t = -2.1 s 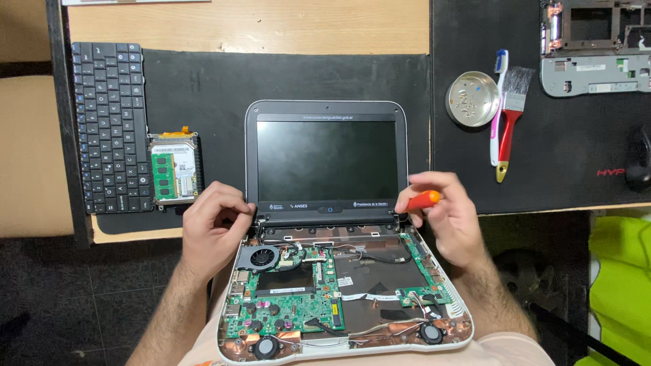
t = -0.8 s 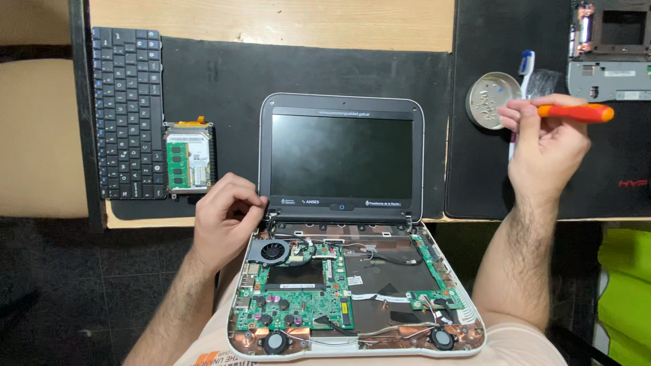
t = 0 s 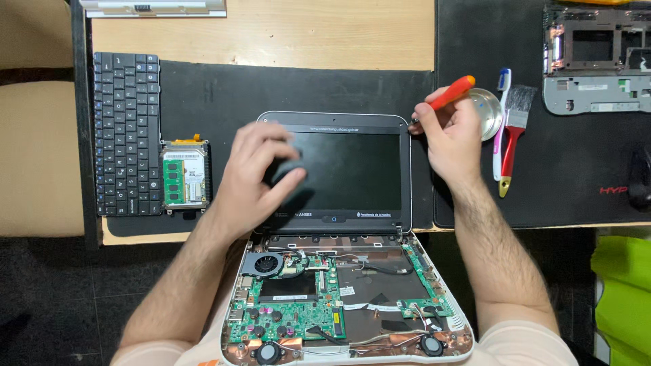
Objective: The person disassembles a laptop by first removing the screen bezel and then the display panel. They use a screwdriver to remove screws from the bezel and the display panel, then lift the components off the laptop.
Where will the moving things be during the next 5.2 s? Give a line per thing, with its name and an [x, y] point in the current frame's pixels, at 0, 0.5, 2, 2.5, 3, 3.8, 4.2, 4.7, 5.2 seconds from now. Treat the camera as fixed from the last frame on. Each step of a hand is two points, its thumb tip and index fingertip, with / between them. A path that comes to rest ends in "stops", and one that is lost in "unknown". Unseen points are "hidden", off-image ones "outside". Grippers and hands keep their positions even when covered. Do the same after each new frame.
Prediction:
orange and red screwdriver: [446, 98] [445, 98] [440, 100] [435, 103] [428, 93] [433, 95] [446, 91] [439, 91] [446, 90]
left hand: [303, 168]/[296, 158] [307, 159]/[289, 115] [308, 159]/[290, 120] [307, 159]/[290, 120] [310, 156]/[290, 119] [301, 112]/[291, 123] [295, 107]/[290, 121] [297, 109]/[291, 123] [289, 109]/[295, 114]
right hand: [420, 103]/[429, 97] [419, 102]/[429, 94] [412, 111]/[455, 77] [411, 112]/[443, 82] [407, 108]/[436, 61] [405, 108]/[443, 67] [416, 95]/[457, 66] [405, 104]/[448, 65] [412, 100]/[460, 58]

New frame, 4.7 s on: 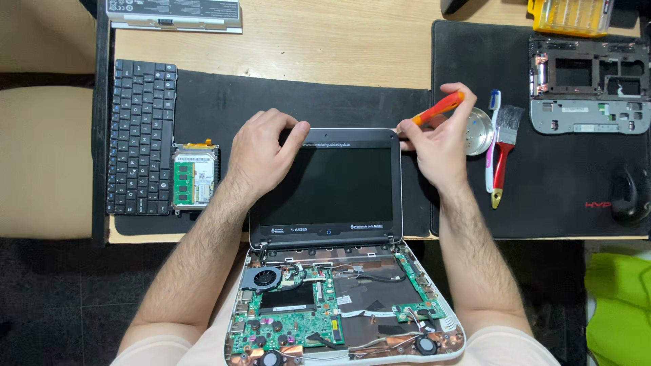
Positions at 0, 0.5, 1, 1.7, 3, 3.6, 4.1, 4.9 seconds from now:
orange and red screwdriver: [434, 110] [440, 109] [457, 103] [360, 92] [323, 82] [315, 86] [308, 93] [340, 71]
left hand: [305, 121]/[297, 134] [296, 121]/[301, 126] [283, 120]/[294, 114] [299, 136]/[305, 123] [283, 138]/[281, 107] [268, 131]/[274, 115] [267, 128]/[267, 120] [302, 143]/[303, 117]
right hand: [403, 121]/[443, 86] [410, 117]/[453, 81] [426, 108]/[483, 70] [337, 118]/[358, 79] [306, 110]/[324, 75] [293, 111]/[315, 79] [292, 116]/[309, 84] [320, 98]/[338, 64]

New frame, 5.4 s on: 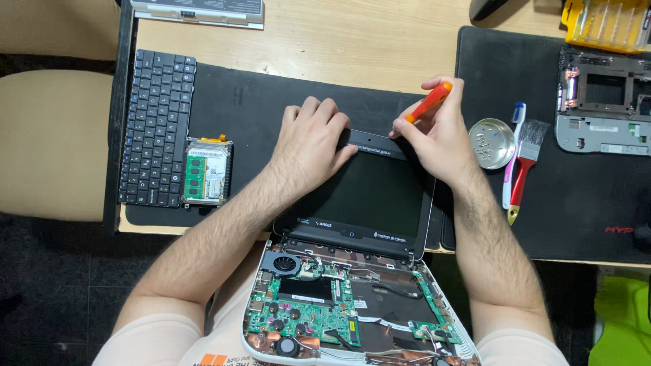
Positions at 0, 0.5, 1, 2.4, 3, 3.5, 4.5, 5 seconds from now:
orange and red screwdriver: [424, 106] [428, 104] [418, 112] [446, 122] [447, 127] [456, 130] [474, 201] [474, 202]
left hand: [351, 148]/[342, 130] [352, 153]/[328, 132] [362, 157]/[324, 130] [395, 159]/[380, 140] [422, 170]/[417, 147] [418, 160]/[411, 140] [426, 159]/[421, 143] [425, 161]/[420, 143]
right hand: [398, 124]/[422, 88] [402, 120]/[426, 85] [391, 137]/[411, 93] [427, 150]/[431, 107] [428, 159]/[431, 118] [434, 165]/[440, 118] [443, 196]/[483, 190] [442, 195]/[482, 190]

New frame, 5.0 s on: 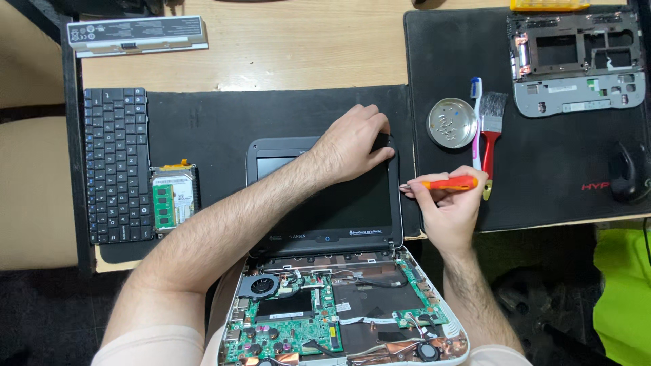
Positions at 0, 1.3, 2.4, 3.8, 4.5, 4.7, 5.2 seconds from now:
orange and red screwdriver: [444, 184] [443, 181] [447, 215] [445, 213] [459, 199] [421, 169] [237, 149]
left hand: [390, 151]/[384, 134] [392, 150]/[383, 135] [385, 150]/[384, 132] [349, 162]/[342, 135] [266, 130]/[257, 140] [242, 133]/[250, 144] [221, 141]/[235, 142]
right hand: [412, 182]/[448, 172] [412, 182]/[445, 169] [413, 214]/[448, 205] [416, 215]/[447, 202] [431, 201]/[460, 189] [406, 176]/[425, 160] [234, 165]/[231, 151]

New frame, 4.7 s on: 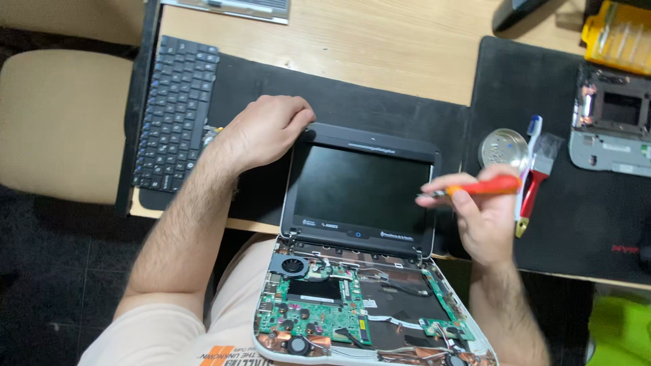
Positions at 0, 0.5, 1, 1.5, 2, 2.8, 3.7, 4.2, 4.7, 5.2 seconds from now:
orange and red screwdriver: [476, 187] [302, 124] [288, 130] [287, 139] [286, 127] [288, 142] [278, 191] [276, 176] [277, 180] [283, 183]
left hand: [308, 110]/[308, 123] [287, 113]/[297, 118] [282, 114]/[292, 112] [281, 116]/[289, 112] [278, 126]/[284, 116] [281, 123]/[285, 114] [278, 125]/[283, 117] [280, 126]/[286, 117] [280, 126]/[284, 117] [286, 129]/[286, 115]
right hand: [460, 190]/[482, 180] [295, 139]/[295, 125] [283, 146]/[285, 129] [284, 151]/[286, 136] [278, 147]/[284, 130] [283, 162]/[293, 146] [279, 205]/[279, 183] [270, 196]/[283, 181] [273, 201]/[282, 181] [278, 205]/[284, 187]

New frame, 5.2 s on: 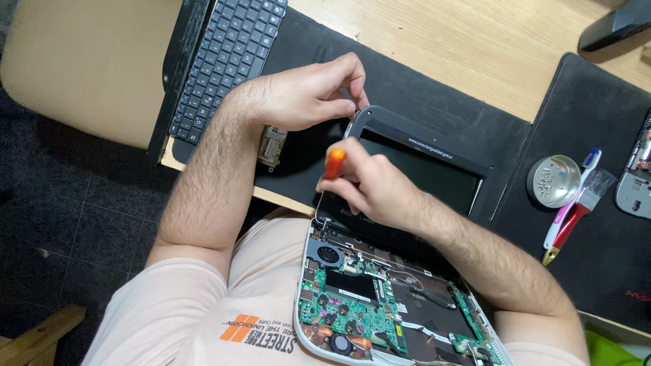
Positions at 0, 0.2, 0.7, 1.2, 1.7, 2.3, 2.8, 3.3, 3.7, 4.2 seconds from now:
orange and red screwdriver: [333, 166] [374, 159] [544, 232] [542, 236] [541, 238] [514, 260] stops
left hand: [349, 108]/[354, 94] [358, 109]/[360, 99] [396, 141]/[391, 105] [445, 152]/[438, 126] [445, 163]/[435, 127] [441, 160]/[427, 126] stops
right hand: [322, 187]/[333, 170] [357, 175]/[369, 158] [537, 225]/[539, 228] [540, 233]/[542, 227] [540, 238]/[538, 229] [489, 252]/[514, 251] [487, 254]/[513, 254] [490, 252]/[516, 253] [482, 251]/[512, 254] [480, 251]/[504, 252]

